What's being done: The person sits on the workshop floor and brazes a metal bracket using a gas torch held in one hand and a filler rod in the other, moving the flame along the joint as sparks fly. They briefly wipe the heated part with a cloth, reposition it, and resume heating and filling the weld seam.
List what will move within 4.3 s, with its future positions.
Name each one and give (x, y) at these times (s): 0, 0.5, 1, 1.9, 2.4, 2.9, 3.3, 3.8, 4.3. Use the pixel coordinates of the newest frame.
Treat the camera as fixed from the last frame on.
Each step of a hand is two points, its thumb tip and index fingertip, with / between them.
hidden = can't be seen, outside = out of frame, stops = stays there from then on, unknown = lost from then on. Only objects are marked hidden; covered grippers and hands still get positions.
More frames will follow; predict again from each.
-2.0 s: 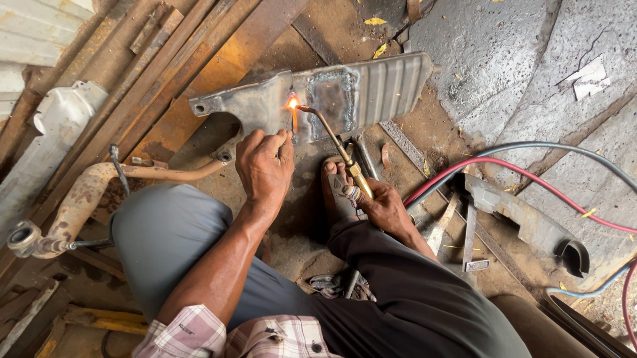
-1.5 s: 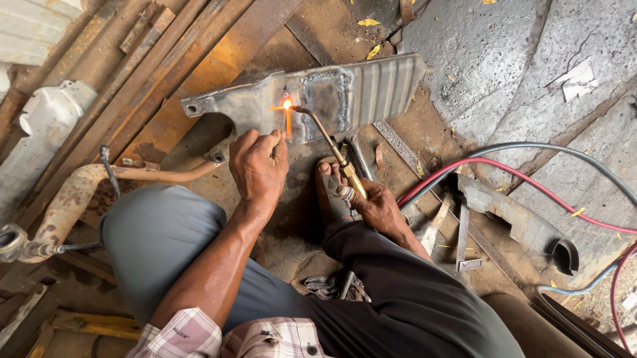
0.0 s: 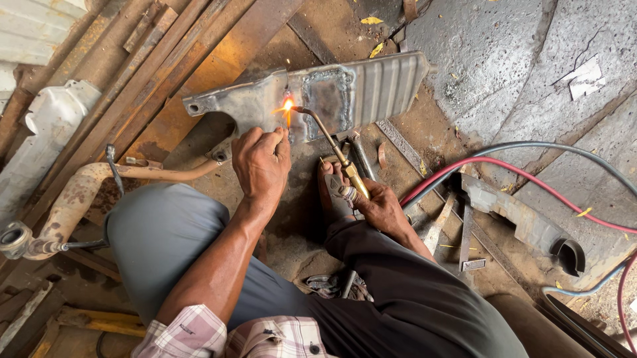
thin filler rod: (288, 119) (288, 120) (278, 118) (273, 117) (277, 125) (282, 126) stops
left hand: (294, 114)/(288, 116) (295, 127)/(289, 125) (276, 120)/(267, 98) (272, 134)/(270, 128) (280, 141)/(278, 139) (282, 143)/(281, 142) (282, 141)/(282, 143) (286, 137)/(284, 139) (286, 134)/(285, 135)
right hand: (346, 191)/(347, 197) (346, 190)/(346, 193) (346, 191)/(345, 194) (337, 184)/(337, 187) stops

